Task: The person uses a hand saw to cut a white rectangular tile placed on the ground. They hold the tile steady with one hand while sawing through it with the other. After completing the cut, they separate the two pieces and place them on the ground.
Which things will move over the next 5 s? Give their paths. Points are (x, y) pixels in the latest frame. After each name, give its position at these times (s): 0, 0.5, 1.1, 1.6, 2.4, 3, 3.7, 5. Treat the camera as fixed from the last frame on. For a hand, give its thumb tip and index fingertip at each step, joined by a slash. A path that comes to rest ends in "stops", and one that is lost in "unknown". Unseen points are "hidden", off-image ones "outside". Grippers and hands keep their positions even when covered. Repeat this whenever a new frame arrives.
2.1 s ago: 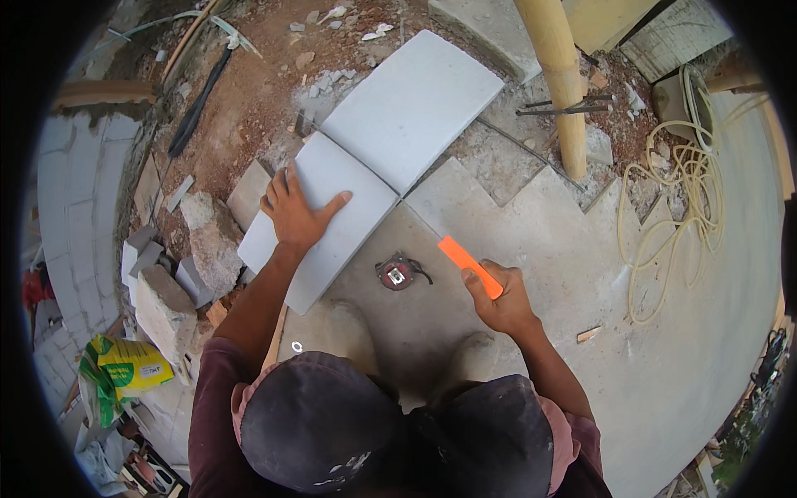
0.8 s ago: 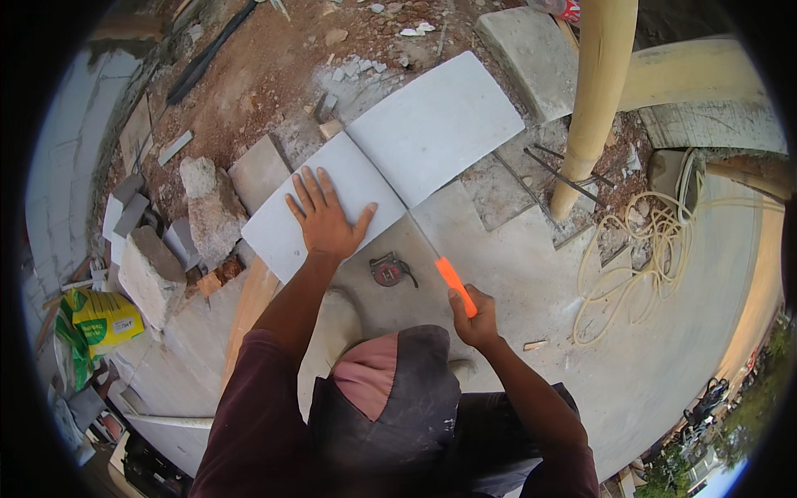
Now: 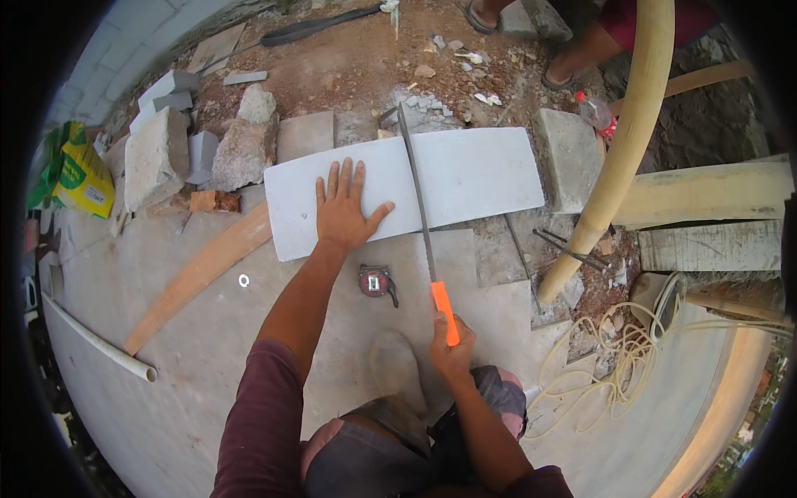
hand saw with orange handle: (426, 232) (426, 229) (427, 209) (433, 262) (423, 222) (427, 226) (425, 215) (430, 253)
right hand: (441, 320)/(440, 336) (457, 319)/(453, 330) (448, 304)/(445, 321) (451, 340)/(446, 350) (450, 322)/(447, 337) (447, 324)/(445, 334) (448, 315)/(450, 331) (451, 342)/(450, 353)

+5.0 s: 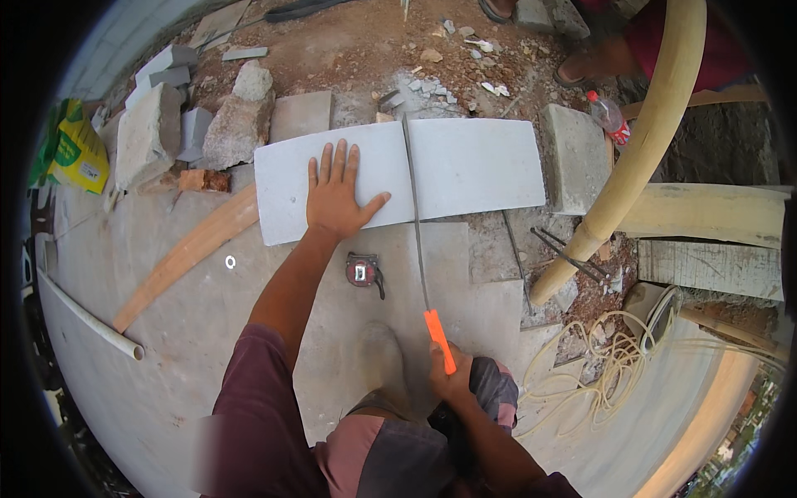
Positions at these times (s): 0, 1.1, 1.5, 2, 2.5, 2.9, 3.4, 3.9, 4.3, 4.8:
hand saw with orange handle: (418, 247) (415, 212) (415, 226) (417, 240) (414, 221) (417, 260) (415, 220) (417, 254) (418, 257) (411, 205)
right hand: (434, 340)/(432, 351) (431, 305)/(430, 321) (428, 323)/(428, 336) (431, 327)/(427, 337) (428, 314)/(426, 327) (432, 343)/(431, 357) (430, 314)/(428, 329) (428, 332)/(427, 344) (430, 335)/(428, 346) (427, 304)/(426, 321)

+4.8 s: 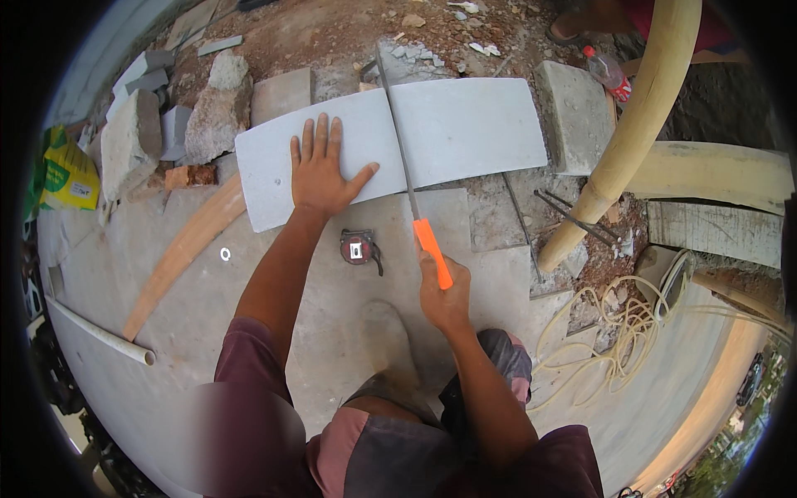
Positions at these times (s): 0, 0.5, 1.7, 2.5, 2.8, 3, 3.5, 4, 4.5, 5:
hand saw with orange handle: (406, 171) (422, 238) (413, 203) (419, 222) (420, 238) (411, 197) (418, 226) (410, 186) (415, 223) (409, 169)
right hand: (430, 276)/(430, 294) (439, 324)/(439, 341) (431, 307)/(430, 320) (427, 315)/(429, 329) (444, 325)/(442, 339) (430, 290)/(430, 304) (439, 308)/(438, 323) (431, 292)/(432, 306) (435, 306)/(434, 315) (427, 269)/(428, 283)

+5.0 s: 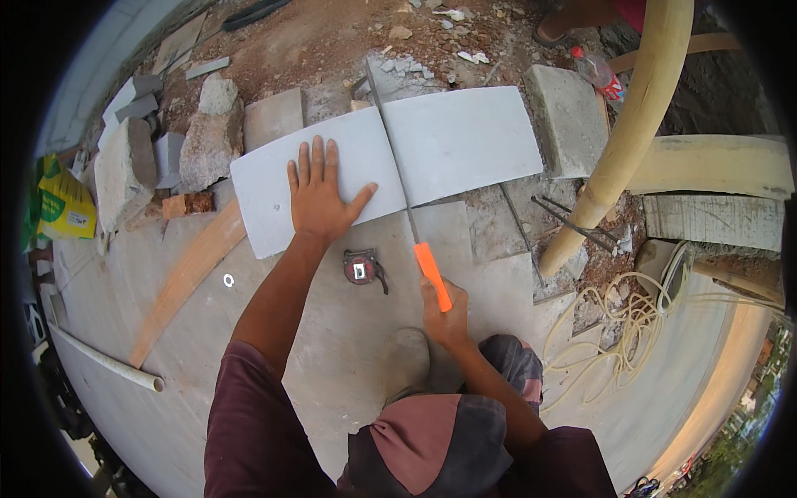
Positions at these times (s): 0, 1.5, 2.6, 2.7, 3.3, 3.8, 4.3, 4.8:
hand saw with orange handle: (403, 189) (404, 206) (427, 253) (428, 254) (504, 232) (533, 249) (536, 243) (541, 249)
white block piece: (319, 181) (335, 175) hidden hidden (323, 182) (326, 200) (331, 254) (346, 242)
right hand: (429, 287)/(430, 301) (423, 290)/(423, 306) (464, 355)/(464, 363) (465, 352)/(465, 360) (493, 344)/(493, 354) (514, 349)/(514, 358) (510, 347)/(508, 355) (510, 356)/(506, 364)

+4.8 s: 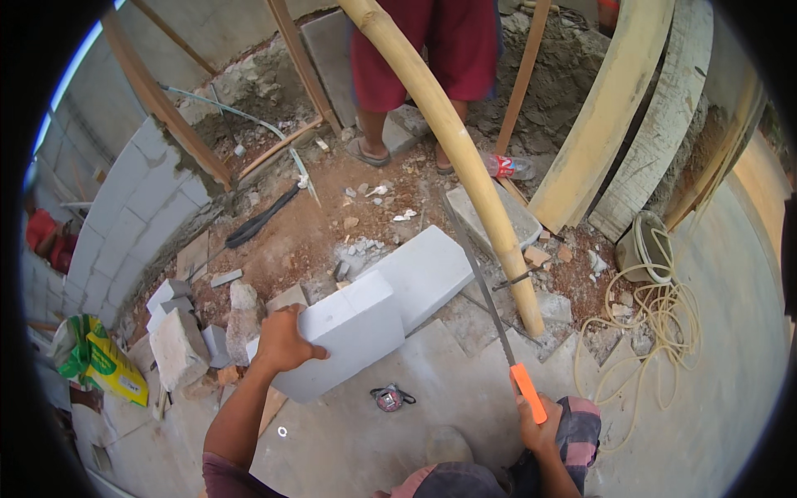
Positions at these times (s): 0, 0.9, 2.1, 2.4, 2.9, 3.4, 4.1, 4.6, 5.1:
hand saw with orange handle: (493, 311) (493, 327) (488, 307) (484, 305) (451, 304) (418, 331) (617, 295) (583, 284) (614, 311)
white block piece: (331, 336) (409, 284) (386, 277) (428, 253) stops
red and black tape measure: (389, 400) (389, 400) (389, 400) hidden hidden hidden (402, 401) (414, 421) (410, 424)
left hand: (326, 355)/(302, 317) (374, 277)/(367, 258) (366, 292)/(338, 288) (406, 268)/(374, 268) (416, 364)/(390, 345) (415, 403)/(408, 388) (417, 408)/(408, 394) (421, 416)/(423, 415) (415, 418)/(417, 419)
right hand: (519, 400)/(525, 411) (502, 405)/(506, 410) (521, 396)/(524, 406) (517, 399)/(525, 411) (497, 393)/(503, 383) (494, 404)/(495, 386) (615, 396)/(617, 406) (599, 349)/(603, 360) (616, 368)/(613, 379)

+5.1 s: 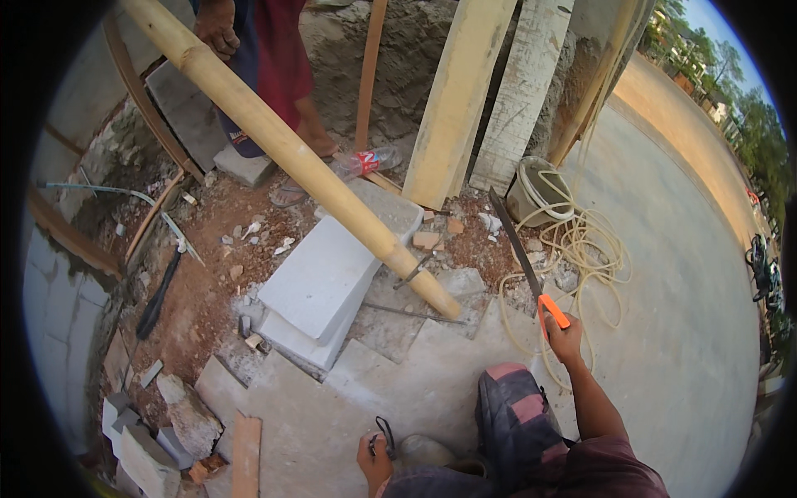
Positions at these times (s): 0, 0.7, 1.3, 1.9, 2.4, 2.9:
hand saw with orange handle: (526, 265) (503, 171) (511, 173) stops
red and black tape measure: (377, 446) (373, 447) (391, 430) hidden hidden hidden
left hand: (378, 439)/(381, 438) (382, 446)/(383, 443) (400, 423)/(397, 418) (381, 417)/(359, 410) (340, 475)/(304, 475) (388, 488)/(353, 481)
right hand: (550, 315)/(551, 326) (521, 125)/(522, 108) (454, 336)/(450, 326) (513, 250)/(499, 258) (494, 241)/(491, 237) (501, 359)/(508, 346)

